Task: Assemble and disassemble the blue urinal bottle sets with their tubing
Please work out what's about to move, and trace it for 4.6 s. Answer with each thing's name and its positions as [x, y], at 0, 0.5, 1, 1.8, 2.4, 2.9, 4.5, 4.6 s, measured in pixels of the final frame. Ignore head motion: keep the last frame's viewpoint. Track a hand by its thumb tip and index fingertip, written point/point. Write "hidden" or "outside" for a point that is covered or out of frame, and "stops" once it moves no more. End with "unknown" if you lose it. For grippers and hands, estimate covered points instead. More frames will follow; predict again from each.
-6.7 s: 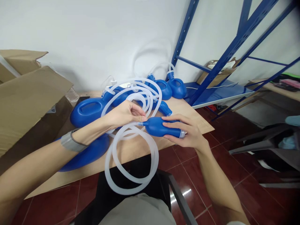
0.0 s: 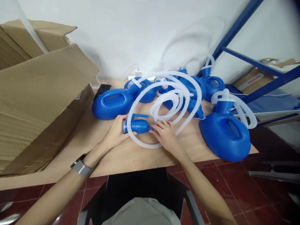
translucent white tubing: [162, 111] [157, 113] [157, 115] [157, 113] [155, 116] [158, 115] [158, 117] [156, 117]
round translucent lid with strap: [124, 126] [118, 126] [119, 129] [118, 125] [118, 127] [118, 126] [122, 137] [120, 131]
left hand: [136, 131]/[129, 117] [134, 131]/[129, 114] [135, 133]/[130, 117] [133, 128]/[129, 115] [133, 130]/[128, 116] [133, 130]/[125, 112] [137, 140]/[135, 125] [136, 133]/[131, 119]
right hand: [151, 129]/[149, 128] [147, 128]/[148, 131] [150, 130]/[149, 133] [149, 129]/[148, 131] [149, 133]/[150, 135] [145, 136]/[144, 128] [150, 136]/[152, 131] [150, 132]/[152, 131]

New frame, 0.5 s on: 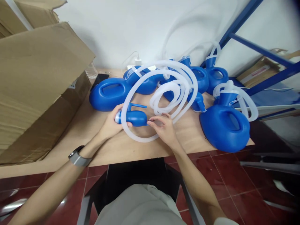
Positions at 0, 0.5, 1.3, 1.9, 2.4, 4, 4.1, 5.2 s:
blue urinal funnel with handle: [135, 118] [135, 120] [133, 118] [134, 120] [134, 119] [140, 122] stops
round translucent lid with strap: [117, 117] [118, 120] [117, 117] [117, 118] [117, 117] [122, 128] [119, 123] [121, 125]
left hand: [134, 122]/[128, 105] [135, 124]/[130, 109] [133, 120]/[128, 107] [133, 121]/[128, 107] [132, 121]/[124, 103] [137, 131]/[135, 116] [136, 124]/[131, 111] [132, 128]/[132, 114]
right hand: [147, 120]/[148, 123] [150, 121]/[149, 125] [149, 121]/[148, 123] [149, 125]/[150, 127] [145, 128]/[144, 120] [150, 127]/[151, 123] stops

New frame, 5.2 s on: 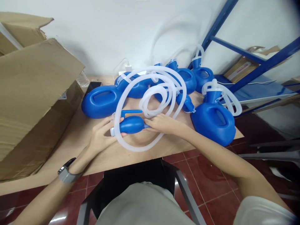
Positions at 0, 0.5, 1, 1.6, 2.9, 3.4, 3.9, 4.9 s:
blue urinal funnel with handle: [131, 125] [127, 123] [123, 129] [122, 131] [125, 128] [124, 125] [110, 113] [130, 126]
left hand: [125, 133]/[123, 119] [122, 130]/[120, 116] [123, 134]/[128, 121] [118, 132]/[126, 121] [117, 127]/[125, 120] [111, 126]/[128, 120] [106, 117]/[113, 103] [121, 128]/[128, 121]
right hand: [144, 128]/[146, 123] [139, 127]/[142, 127] unknown

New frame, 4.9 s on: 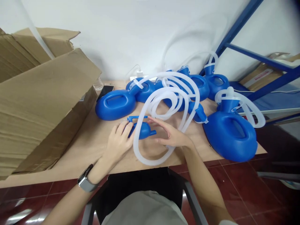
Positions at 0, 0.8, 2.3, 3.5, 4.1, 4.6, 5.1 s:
blue urinal funnel with handle: [140, 130] [152, 134] [159, 134] [161, 132] [156, 130] [155, 134] [159, 130]
round translucent lid with strap: hidden [138, 139] [146, 135] hidden hidden [119, 129] [119, 129]
white plastic ring: hidden [140, 138] [148, 135] [147, 127] [144, 127] [142, 132] [144, 126]
left hand: [131, 131]/[139, 125] [146, 127]/[144, 126] [146, 128]/[147, 126] [133, 117]/[133, 125] [131, 127]/[130, 123] [147, 135]/[143, 136] [145, 127]/[143, 130]
right hand: [152, 138]/[147, 115] [152, 135]/[148, 119] [157, 130]/[156, 121] [158, 135]/[165, 122] [157, 129]/[161, 119] [154, 131]/[156, 120] [160, 130]/[163, 119]

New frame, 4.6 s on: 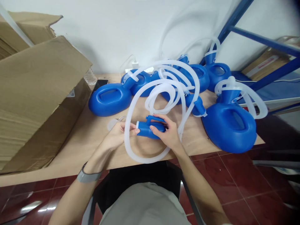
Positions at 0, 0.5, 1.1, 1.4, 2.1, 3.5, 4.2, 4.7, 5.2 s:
blue urinal funnel with handle: [150, 129] [155, 125] [154, 126] [153, 128] [158, 130] [144, 123] stops
white plastic ring: [137, 128] [139, 121] [140, 122] [138, 122] [145, 127] [125, 128] stops
left hand: [142, 130]/[139, 132] [140, 122]/[139, 125] [143, 128]/[142, 124] [142, 126]/[140, 124] [142, 136]/[144, 135] [117, 134]/[118, 128] [125, 87]/[120, 81] [127, 90]/[121, 84] [127, 90]/[120, 86]
right hand: [150, 126]/[152, 115] [156, 125]/[159, 113] [156, 122]/[159, 112] [156, 124]/[159, 113] [161, 120]/[159, 115] [148, 123]/[146, 109] [128, 73]/[125, 71] [122, 85]/[123, 82] unknown

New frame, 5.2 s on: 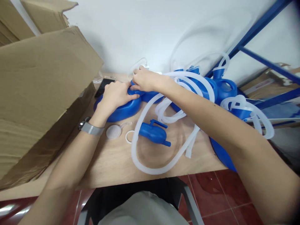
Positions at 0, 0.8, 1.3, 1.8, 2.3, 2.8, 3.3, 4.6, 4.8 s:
translucent white tubing: [170, 124] [170, 124] [170, 124] [170, 124] [174, 127] [178, 131] [175, 138] [187, 141] [187, 141]
translucent bottle cap with tether loop: hidden [136, 86] [146, 83] [146, 86] [150, 87] [169, 77] [161, 84] [150, 88] [150, 88]
left hand: [138, 95]/[129, 90] [138, 95]/[129, 90] [138, 96]/[131, 88] [138, 98]/[132, 89] [138, 100]/[133, 90] stops

